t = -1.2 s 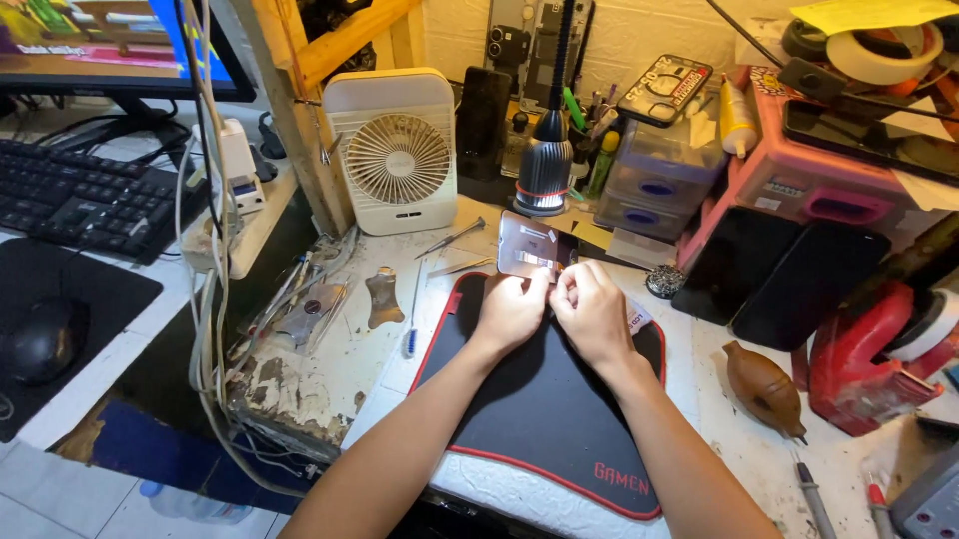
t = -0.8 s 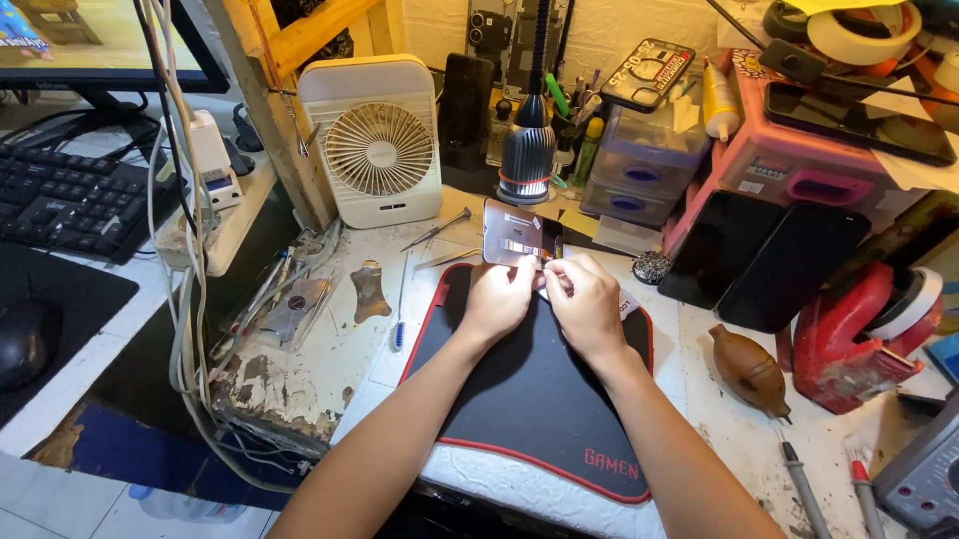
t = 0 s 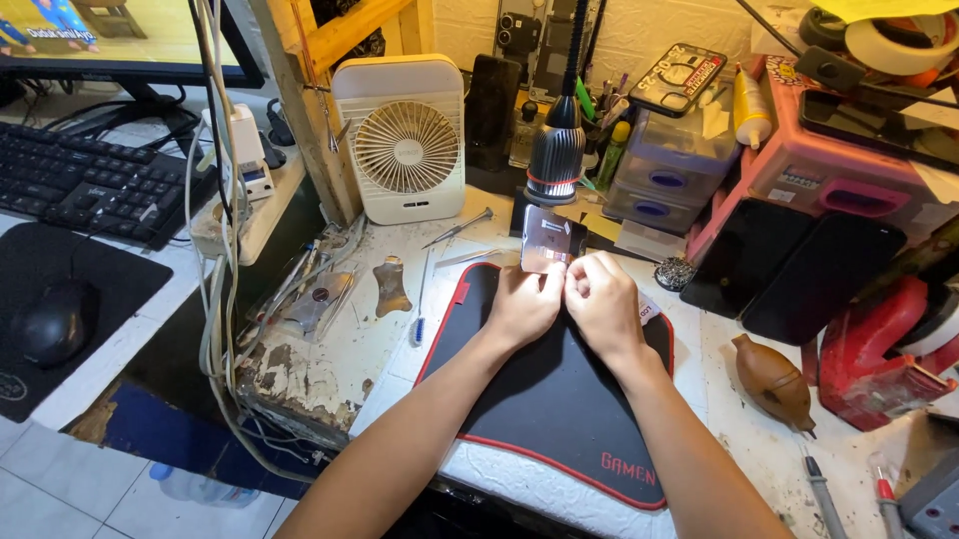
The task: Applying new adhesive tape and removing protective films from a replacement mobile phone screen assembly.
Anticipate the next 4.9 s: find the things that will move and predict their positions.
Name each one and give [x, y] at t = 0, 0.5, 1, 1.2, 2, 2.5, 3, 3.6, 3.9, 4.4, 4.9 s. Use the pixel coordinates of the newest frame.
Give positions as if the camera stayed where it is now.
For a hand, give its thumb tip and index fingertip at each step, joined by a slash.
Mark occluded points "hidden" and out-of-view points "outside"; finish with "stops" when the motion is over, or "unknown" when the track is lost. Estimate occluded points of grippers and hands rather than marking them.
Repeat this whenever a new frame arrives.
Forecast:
phone screen assembly with orange flex cable: [551, 243] [552, 243] [550, 243] [549, 241] [540, 234] [533, 227] [531, 224] [523, 219] [526, 217] [551, 237] [554, 241]
left hand: [551, 267]/[559, 287] [557, 263]/[564, 282] [559, 264]/[563, 282] [555, 265]/[563, 281] [551, 252]/[557, 255] [540, 245]/[549, 242] [535, 241]/[543, 237] [528, 239]/[533, 229] [531, 237]/[535, 226] [559, 262]/[562, 255] [569, 266]/[571, 257]
right hand: [572, 275]/[573, 276] [575, 277]/[576, 280] [582, 278]/[583, 281] [583, 278]/[583, 280] [594, 274]/[589, 270] [602, 268]/[598, 265] [603, 267]/[598, 265] [584, 273]/[579, 264] [595, 270]/[593, 264] [573, 274]/[589, 269] [585, 277]/[590, 271]

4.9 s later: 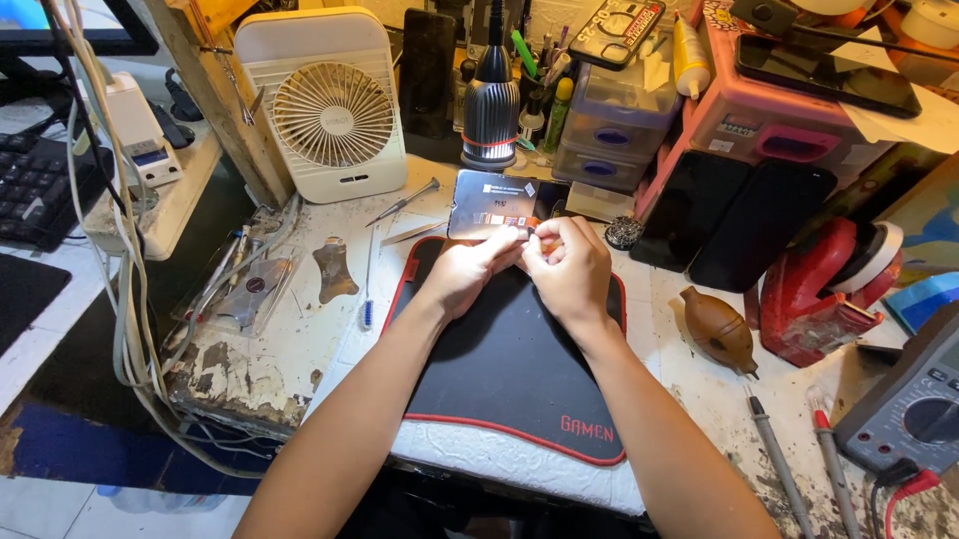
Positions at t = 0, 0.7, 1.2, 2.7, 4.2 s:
phone screen assembly with orange flex cable: [502, 207] [483, 199] [492, 203] [495, 200] [471, 186]
left hand: [519, 232]/[521, 223] [493, 212]/[502, 214] [496, 217]/[507, 223] [508, 219]/[507, 209] [471, 199]/[477, 197]
right hand: [535, 242]/[540, 235] [547, 241]/[546, 236] [543, 242]/[539, 236] [540, 236]/[543, 236] [554, 221]/[546, 224]

